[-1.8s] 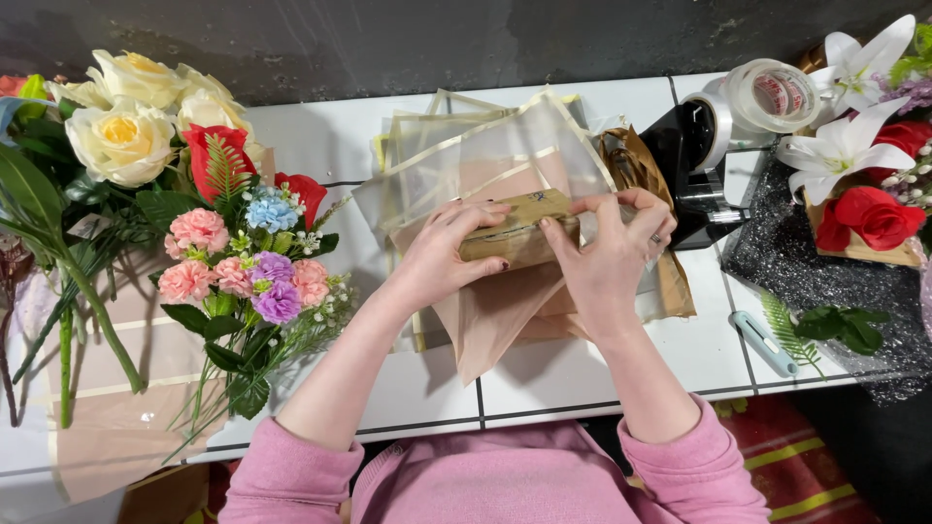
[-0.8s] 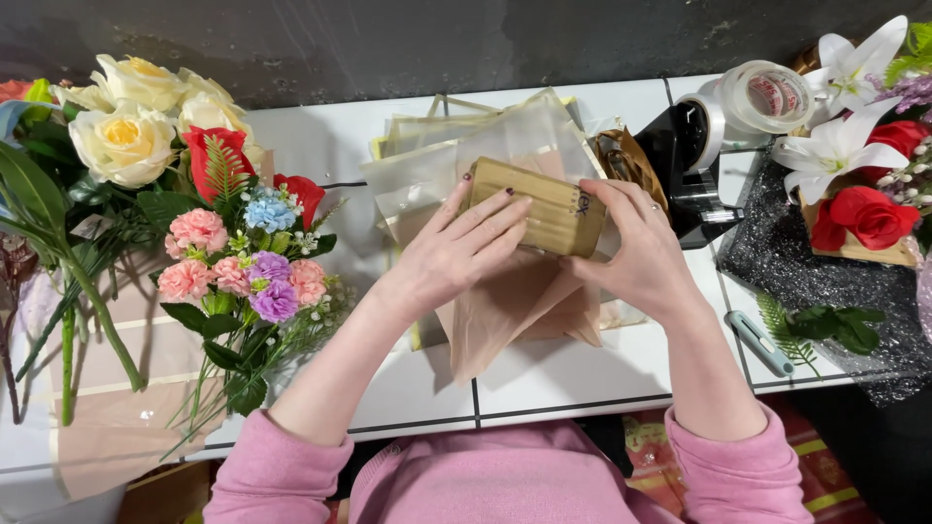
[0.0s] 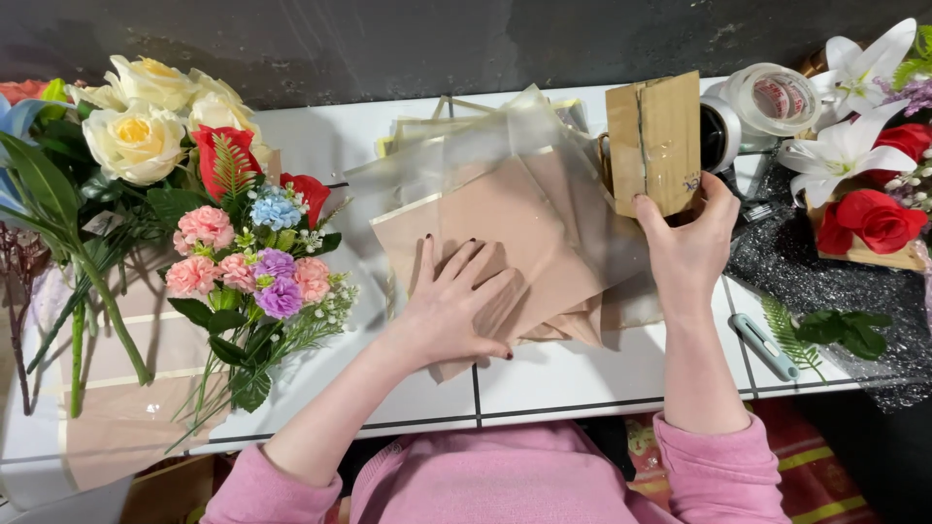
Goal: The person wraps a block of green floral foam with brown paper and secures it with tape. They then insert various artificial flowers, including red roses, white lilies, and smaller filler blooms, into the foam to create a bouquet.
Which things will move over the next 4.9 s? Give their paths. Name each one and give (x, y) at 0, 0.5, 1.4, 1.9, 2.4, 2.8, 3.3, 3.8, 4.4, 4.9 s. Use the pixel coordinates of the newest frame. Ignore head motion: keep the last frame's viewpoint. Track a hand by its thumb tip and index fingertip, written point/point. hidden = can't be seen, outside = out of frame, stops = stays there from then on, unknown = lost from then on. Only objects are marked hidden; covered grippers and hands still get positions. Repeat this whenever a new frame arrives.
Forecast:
cardboard-wrapped green floral foam block: (654, 144) (622, 170) (622, 177) (662, 153) (557, 155) (496, 210) (547, 189) (517, 208) (513, 200) (473, 196)
pink translucent wrapping paper sheets: (488, 236) (479, 222) (477, 226) (478, 226) (483, 228) (473, 215) stops
left hand: (507, 353)/(511, 273) (484, 323)/(485, 269) (497, 350)/(498, 280) (500, 346)/(499, 281) (488, 261)/(488, 214) (505, 258)/(462, 180) (476, 233)/(425, 166) (503, 247)/(490, 196) (497, 234)/(482, 195) (498, 251)/(447, 180)
right hand: (638, 202)/(701, 178) (618, 221)/(683, 189) (720, 183)/(759, 150) (647, 206)/(740, 144) (531, 240)/(584, 159) (494, 268)/(531, 200) (562, 229)/(651, 148) (518, 239)/(554, 155) (519, 262)/(542, 181) (498, 265)/(508, 227)

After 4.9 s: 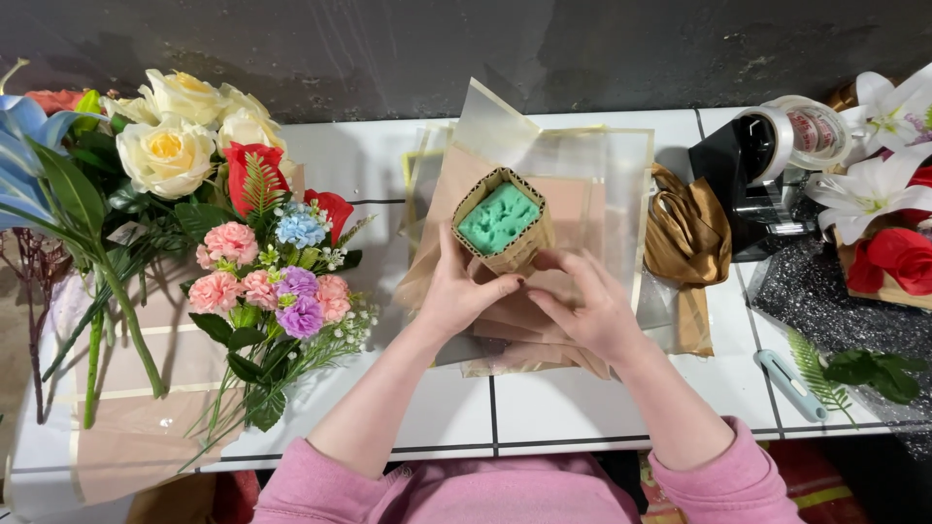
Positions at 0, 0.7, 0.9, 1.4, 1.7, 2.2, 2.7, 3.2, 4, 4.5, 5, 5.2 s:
cardboard-wrapped green floral foam block: (502, 223) (537, 237) (535, 241) (539, 239) (536, 239) (544, 239) (532, 242) (540, 232) (521, 239) (506, 239) stops
bunch of small pink, purple and blue flowers: (274, 303) (274, 303) (274, 303) (274, 303) (274, 303) (274, 303) (285, 295) (200, 266) (656, 218) (626, 221) (625, 210) (629, 198)
red rose stem with fern and leaves: (255, 179) (255, 179) (255, 179) (255, 179) (255, 179) (255, 179) (255, 179) (386, 147) (655, 80) (528, 121) stops
left hand: (526, 280)/(477, 206) (521, 280)/(496, 210) (522, 278)/(497, 209) (520, 284)/(498, 210) (521, 292)/(495, 212) (496, 274)/(503, 221) (508, 292)/(497, 214) (513, 304)/(499, 213) (508, 287)/(501, 221) (500, 288)/(488, 218) stops
right hand: (526, 294)/(538, 257) (537, 290)/(566, 219) (536, 286)/(565, 216) (533, 287)/(562, 220) (531, 293)/(563, 214) (425, 340)/(415, 322) (237, 396)/(231, 395) (184, 326)/(180, 331) (623, 297)/(614, 302) (673, 339)/(657, 296) (582, 257)/(627, 248) (596, 246)/(628, 230)

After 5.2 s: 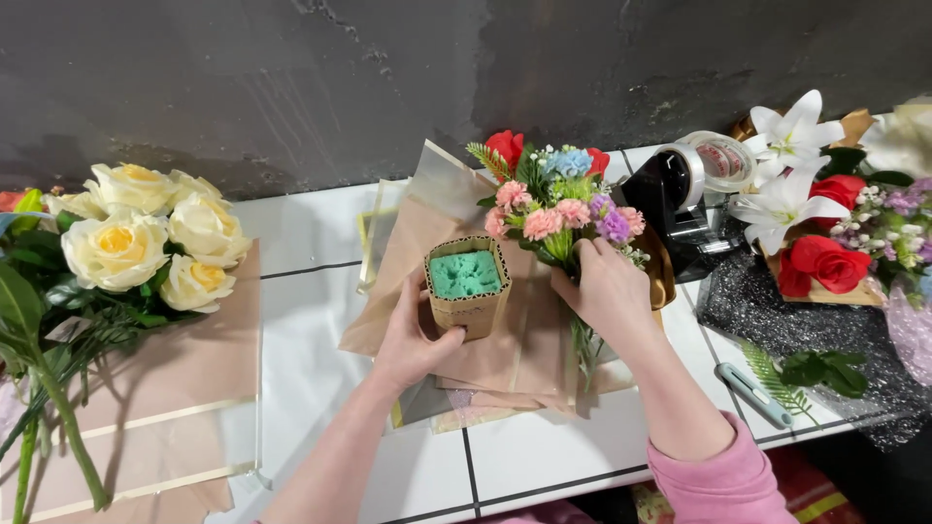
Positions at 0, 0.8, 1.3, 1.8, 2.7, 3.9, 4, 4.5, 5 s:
bunch of small pink, purple and blue flowers: (572, 233) (549, 227) (549, 234) (563, 238) stops
red rose stem with fern and buds: (594, 163) (594, 163) (591, 166) (685, 144) (693, 132) (733, 120) (696, 123) (673, 133) (646, 145)
right hand: (552, 281)/(580, 263) (533, 295)/(536, 263) (546, 267)/(572, 268) (580, 243)/(606, 235) (636, 216)/(625, 201) (687, 205)/(683, 199) (671, 205)/(663, 197) (658, 215)/(653, 203) (645, 215)/(638, 206)

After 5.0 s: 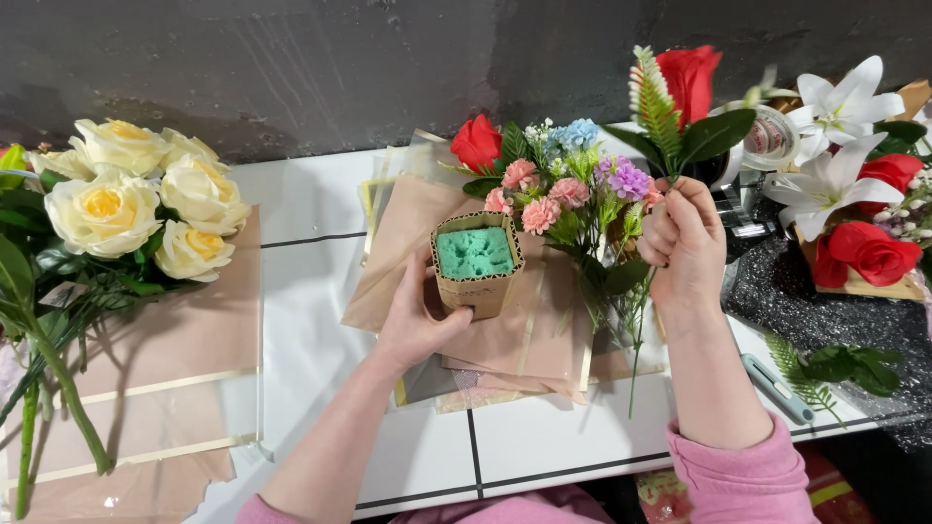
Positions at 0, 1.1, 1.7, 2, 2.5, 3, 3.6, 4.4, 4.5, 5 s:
red rose stem with fern and buds: (680, 116) (645, 144) (659, 144) (649, 145) (652, 144) (659, 137) (641, 134) (811, 34) (754, 12) (622, 68)
right hand: (673, 195)/(666, 185) (638, 205)/(624, 189) (643, 201)/(628, 197) (639, 206)/(627, 193) (641, 202)/(626, 204) (643, 211)/(640, 194) (651, 201)/(632, 199) (770, 70)/(774, 54) (667, 69)/(675, 66) (537, 130)/(521, 136)

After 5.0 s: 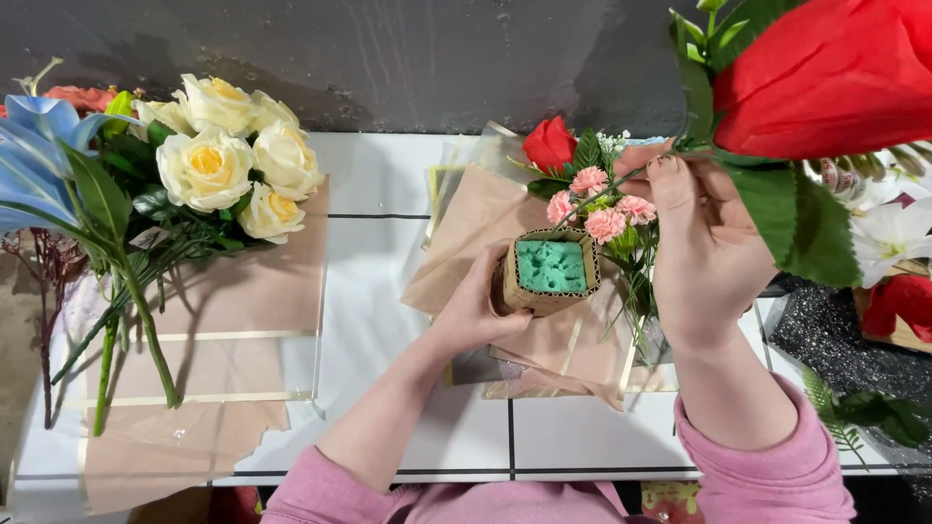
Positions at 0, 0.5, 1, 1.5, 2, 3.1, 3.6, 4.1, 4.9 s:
red rose stem with fern and buds: (772, 116) (758, 115) (731, 130) (721, 119) (701, 119) (597, 174) (612, 140) (545, 140) (550, 117)
right hand: (669, 159)/(646, 160) (664, 162)/(635, 167) (636, 186)/(625, 183) (562, 203)/(567, 208) (547, 208)/(546, 209) (520, 249)/(531, 244) (540, 210)/(544, 194) (502, 217)/(518, 212) (517, 225)/(522, 208)

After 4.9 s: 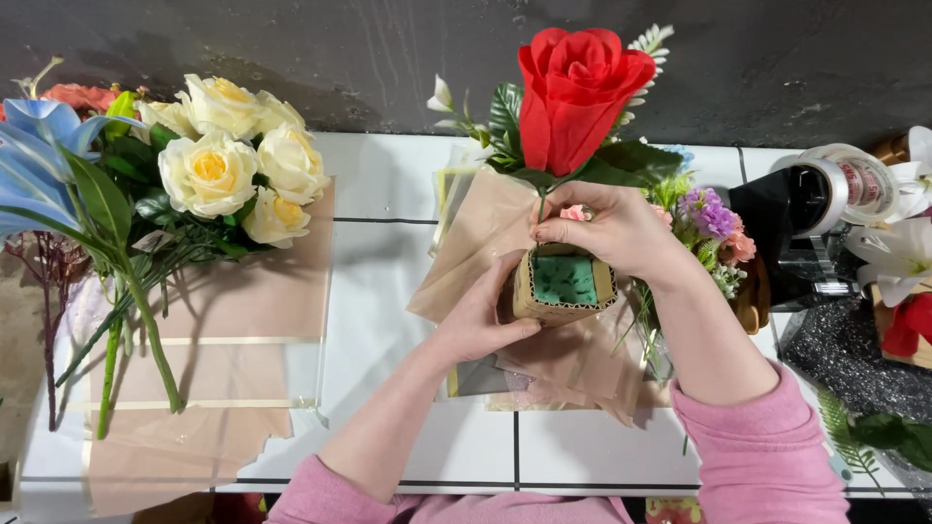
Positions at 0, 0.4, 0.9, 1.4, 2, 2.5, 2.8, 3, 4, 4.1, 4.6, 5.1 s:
red rose stem with fern and buds: (568, 131) (588, 150) (527, 151) (525, 151) (565, 169) stops
red rose stem with fern and leaves: (565, 149) (565, 149) (565, 149) (565, 149) (565, 149) (565, 149) (596, 165) (612, 173) (760, 178) (755, 177) (722, 166) outside
right hand: (528, 238)/(534, 220) (533, 263)/(544, 210) (537, 244)/(540, 233) (527, 245)/(531, 234) (652, 227)/(645, 191) (668, 206)/(655, 196) (576, 156)/(592, 143) (594, 148)/(610, 134) (780, 189)/(757, 201) (805, 158)/(780, 181) (673, 190)/(683, 212) (897, 125)/(862, 132)

